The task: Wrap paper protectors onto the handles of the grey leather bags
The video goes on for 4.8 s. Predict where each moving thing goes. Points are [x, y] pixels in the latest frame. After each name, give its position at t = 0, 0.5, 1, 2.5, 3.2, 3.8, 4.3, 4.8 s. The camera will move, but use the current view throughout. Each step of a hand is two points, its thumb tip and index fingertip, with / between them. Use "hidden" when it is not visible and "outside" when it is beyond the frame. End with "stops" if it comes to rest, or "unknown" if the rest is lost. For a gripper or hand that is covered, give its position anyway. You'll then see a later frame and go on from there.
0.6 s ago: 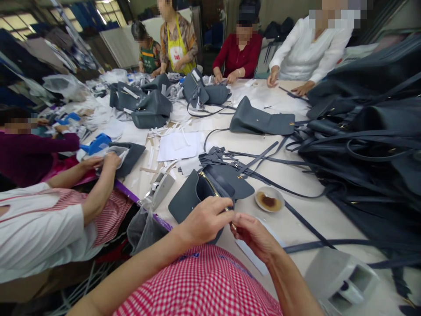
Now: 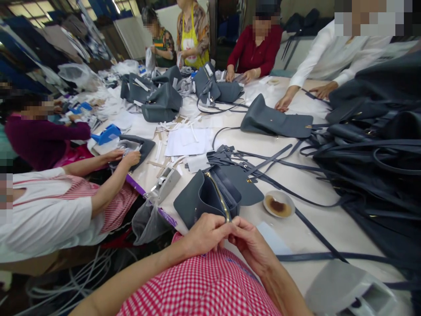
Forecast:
grey leather handbag: [212, 198] [211, 199] [210, 199] [210, 199] [211, 204] [208, 200] [203, 203] [200, 209]
left hand: [233, 223]/[228, 239] [227, 231]/[226, 240] [227, 231]/[226, 238] [220, 239]/[213, 242] [191, 215]/[212, 207] [207, 207]/[210, 214] [181, 173]/[183, 172] [206, 182]/[208, 183]
right hand: [229, 225]/[234, 234] [225, 223]/[227, 231] [225, 221]/[229, 231] [228, 217]/[229, 224] [224, 226]/[232, 236] [242, 179]/[243, 178] [234, 205]/[219, 206] [236, 217]/[228, 224]

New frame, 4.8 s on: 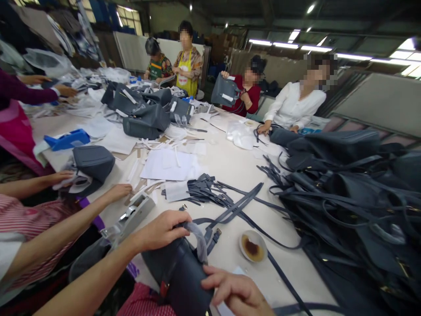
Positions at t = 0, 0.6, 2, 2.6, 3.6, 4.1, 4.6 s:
grey leather handbag: [178, 272] [178, 226] [172, 255] [171, 258] [175, 271] [186, 261] [186, 261]
grey leather tag with gold eyelet: hidden hidden hidden [208, 245] [190, 250] [188, 250] [189, 240]
left hand: [189, 231]/[191, 232] [198, 227]/[194, 228] [204, 220]/[210, 218] [197, 198]/[200, 200] [195, 235]/[200, 240] [185, 241]/[184, 239] [186, 252]/[182, 251]
right hand: [220, 286]/[209, 294] [206, 197]/[204, 198] unknown

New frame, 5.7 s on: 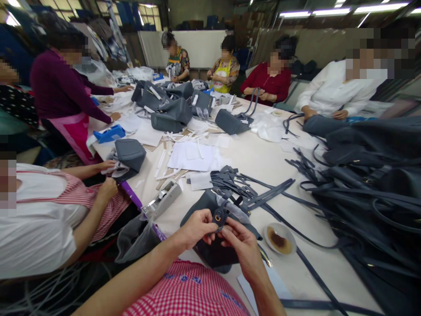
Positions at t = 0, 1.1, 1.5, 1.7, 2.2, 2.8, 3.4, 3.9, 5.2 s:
grey leather tag with gold eyelet: [219, 218] [225, 220] [223, 221] [223, 224] [224, 229] [215, 239] [215, 229] [218, 228] [222, 224]
left hand: [219, 227]/[211, 224] [220, 225]/[217, 223] [214, 229]/[218, 222] [216, 226]/[219, 231] [225, 228]/[219, 230] [222, 219]/[218, 220] [229, 213]/[228, 211] [229, 217]/[227, 221] [232, 210]/[229, 212]
right hand: [224, 230]/[222, 217] [226, 233]/[231, 227] [223, 233]/[231, 231] [219, 234]/[229, 234] [222, 231]/[225, 233] [211, 252]/[208, 254] [212, 243]/[209, 245] [268, 270]/[266, 261] [275, 306]/[277, 296]

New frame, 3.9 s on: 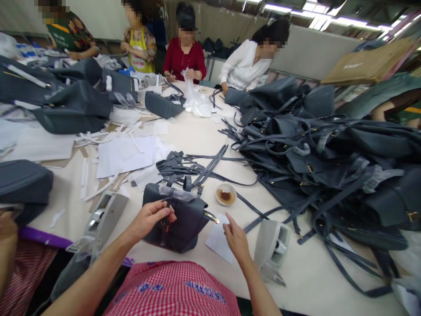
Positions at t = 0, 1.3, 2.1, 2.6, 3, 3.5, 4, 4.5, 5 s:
grey leather tag with gold eyelet: [165, 225] [169, 218] [169, 217] [168, 215] [167, 208] [158, 217] [156, 223] [161, 223] [161, 224]
white tissue paper sheet: [221, 239] [221, 239] [222, 241] [221, 237] [215, 249] [111, 264] [128, 239] [127, 235] [125, 234]
left hand: [172, 208]/[173, 212] [175, 199]/[174, 202] [174, 199]/[174, 203] [174, 201]/[173, 201] [174, 198]/[174, 201] [164, 202]/[163, 199] [162, 207]/[159, 204] [164, 211]/[158, 206] [151, 211]/[152, 210]
right hand: [222, 228]/[220, 221] [233, 248]/[234, 240] [229, 233]/[230, 228] [230, 228]/[231, 229] [233, 236]/[234, 222] [170, 227]/[175, 226] [179, 202]/[176, 205] [166, 212]/[176, 197] [165, 217]/[180, 199]

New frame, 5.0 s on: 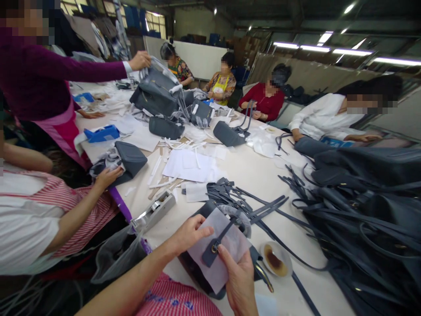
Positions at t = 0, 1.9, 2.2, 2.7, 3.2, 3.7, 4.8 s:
grey leather tag with gold eyelet: [214, 248] [220, 246] [225, 252] [237, 260] [243, 262] [233, 260] hidden
white tissue paper sheet: [219, 249] [223, 257] [232, 252] [242, 256] [247, 256] [237, 256] [206, 255]
left hand: [214, 231]/[210, 229] [228, 241]/[216, 242] [234, 236]/[223, 241] [241, 235]/[232, 241] [243, 238]/[236, 243] [239, 240]/[238, 244] [220, 232]/[217, 236]

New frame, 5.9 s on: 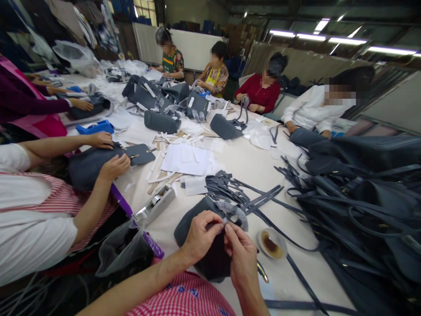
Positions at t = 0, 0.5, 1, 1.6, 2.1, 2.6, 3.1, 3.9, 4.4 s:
piece of clear tape: hidden hidden hidden hidden outside [286, 300] [229, 219] [227, 214] [226, 217]
left hand: [222, 226]/[223, 227] [233, 223]/[228, 224] [236, 216]/[226, 217] [238, 217]/[228, 216] [235, 218]/[227, 217] [234, 216]/[229, 214] [228, 220]/[229, 224] [223, 220]/[219, 221] [223, 221]/[218, 217]
right hand: [228, 225]/[225, 226] [234, 219]/[232, 217] outside outside outside unknown

